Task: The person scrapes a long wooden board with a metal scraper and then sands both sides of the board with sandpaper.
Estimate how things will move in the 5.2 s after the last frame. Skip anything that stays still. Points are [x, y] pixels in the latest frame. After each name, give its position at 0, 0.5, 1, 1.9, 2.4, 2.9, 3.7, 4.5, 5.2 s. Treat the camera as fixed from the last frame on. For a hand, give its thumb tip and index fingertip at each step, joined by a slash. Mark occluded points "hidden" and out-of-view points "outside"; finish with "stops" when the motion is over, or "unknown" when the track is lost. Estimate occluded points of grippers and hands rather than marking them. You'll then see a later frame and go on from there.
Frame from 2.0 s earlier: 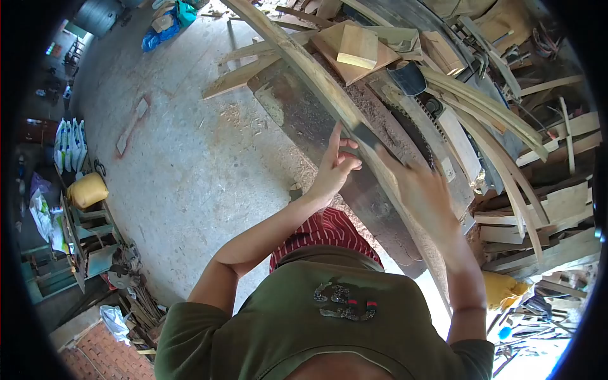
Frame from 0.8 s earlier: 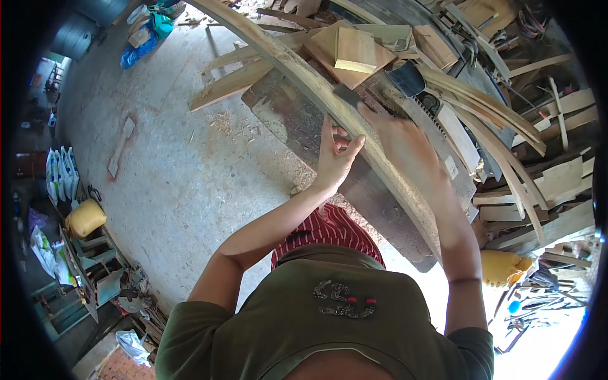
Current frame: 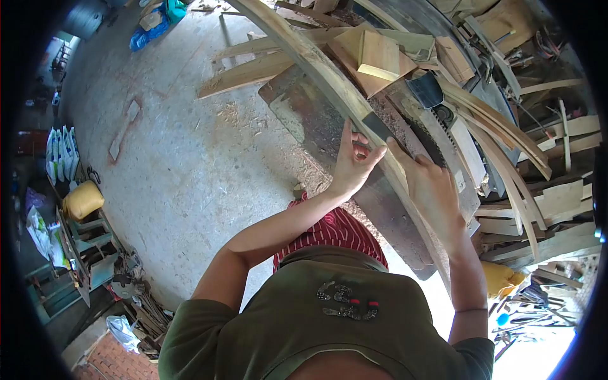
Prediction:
long wooden board: [361, 118] [357, 115] [342, 92] [341, 91] [345, 91] [347, 96] [345, 91] stops
flat metal scraper: [378, 127] [354, 100] [325, 63] [303, 39] [329, 56] [318, 46] [304, 35] [310, 37] [319, 46]
left hand: [384, 149]/[348, 119] [384, 150]/[346, 118] [366, 120]/[328, 95] stops
right hand: [407, 170]/[391, 137] [386, 147]/[368, 111] [359, 106]/[342, 76] [340, 64]/[316, 45] [368, 89]/[348, 64] [352, 74]/[331, 55] [334, 55]/[316, 39] [344, 62]/[328, 46] [355, 75]/[332, 55]

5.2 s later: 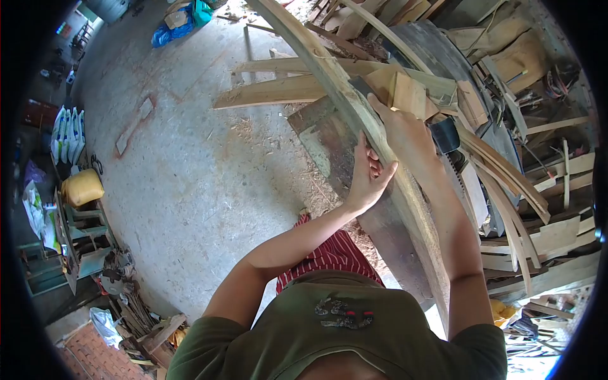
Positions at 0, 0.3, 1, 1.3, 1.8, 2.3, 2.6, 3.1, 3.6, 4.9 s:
long wooden board: [375, 133] [376, 135] [376, 137] [376, 136] [367, 124] [367, 124] [368, 127] [368, 124] stops
flat metal scraper: [362, 87] [352, 73] [341, 71] [349, 83] [331, 56] [319, 44] [327, 63] [327, 58] [348, 70] [326, 45]
left hand: [395, 164]/[360, 132] [396, 165]/[361, 133] [397, 165]/[363, 134] [394, 165]/[360, 133] [390, 149]/[354, 118] stops
right hand: [392, 122]/[372, 98] [382, 105]/[361, 82] [374, 105]/[356, 80] [385, 122]/[362, 96] [363, 91]/[344, 66] [350, 76]/[328, 51] [363, 98]/[338, 71] [361, 94]/[340, 68] [372, 99]/[359, 77] [357, 74]/[339, 52]

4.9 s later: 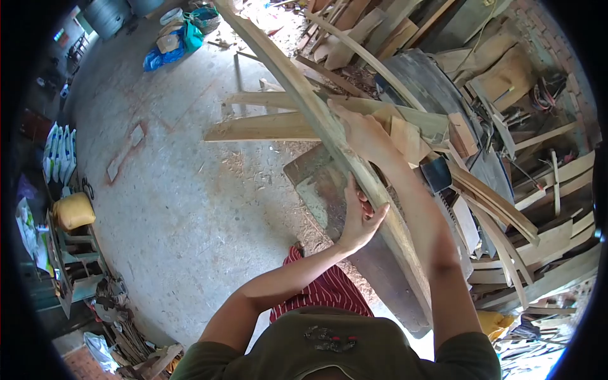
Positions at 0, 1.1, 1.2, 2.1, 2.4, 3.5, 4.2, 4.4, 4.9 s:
flat metal scraper: [324, 97] [325, 100] [326, 103] [356, 137] [347, 124] [333, 121] [333, 120] [337, 122] [329, 109]
right hand: [355, 128]/[337, 104] [349, 124]/[336, 103] [348, 133]/[338, 115] [375, 162]/[362, 145] [379, 156]/[360, 133] [360, 149]/[346, 130] [365, 148]/[347, 128] [369, 152]/[349, 126] [359, 144]/[339, 114]

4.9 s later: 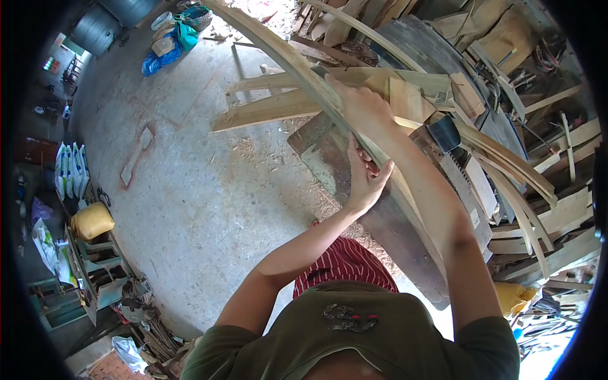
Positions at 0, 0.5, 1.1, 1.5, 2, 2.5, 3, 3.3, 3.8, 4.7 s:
flat metal scraper: [320, 72] [324, 96] [334, 81] [329, 81] [330, 80] [322, 71] [339, 85] [320, 73] [301, 56] [311, 58]
right hand: [355, 103]/[331, 76] [363, 133]/[339, 107] [365, 100]/[345, 84] [359, 107]/[342, 90] [353, 102]/[341, 85] [347, 97]/[331, 79] [364, 110]/[348, 89] [356, 100]/[334, 80] [337, 80]/[307, 59] [339, 78]/[324, 65]

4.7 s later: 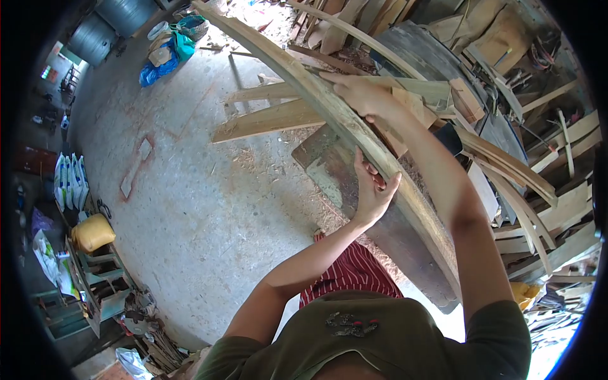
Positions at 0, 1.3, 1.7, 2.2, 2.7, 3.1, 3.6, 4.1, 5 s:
flat metal scraper: [314, 71] [379, 132] [395, 157] [382, 139] [378, 136] [375, 136] [360, 116] [348, 101] [355, 116]
right hand: [344, 91]/[328, 78] [404, 158]/[391, 137] [424, 193]/[407, 164] [412, 180]/[396, 151] [405, 176]/[388, 143] [404, 172]/[383, 138] [393, 151]/[371, 124] [382, 135]/[359, 108] [391, 152]/[365, 124]

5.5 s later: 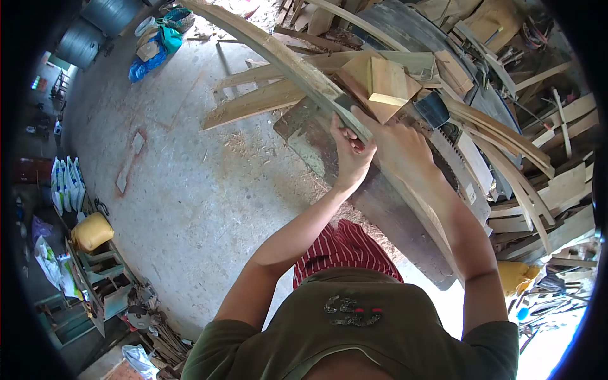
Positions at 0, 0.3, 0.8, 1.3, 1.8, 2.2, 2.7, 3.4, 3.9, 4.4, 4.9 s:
flat metal scraper: [345, 102] [349, 106] [331, 90] [337, 95] [328, 78] [320, 71] [315, 67] [322, 70] [328, 87] [304, 69] [285, 50]
right hand: [377, 144]/[358, 113] [378, 141]/[359, 110] [364, 124]/[345, 96] [364, 130]/[347, 102] [361, 115]/[340, 89] [360, 104]/[335, 78] [350, 91]/[326, 69] [345, 86]/[330, 68] [360, 113]/[333, 86] [344, 95]/[312, 74] [322, 75]/[298, 58]

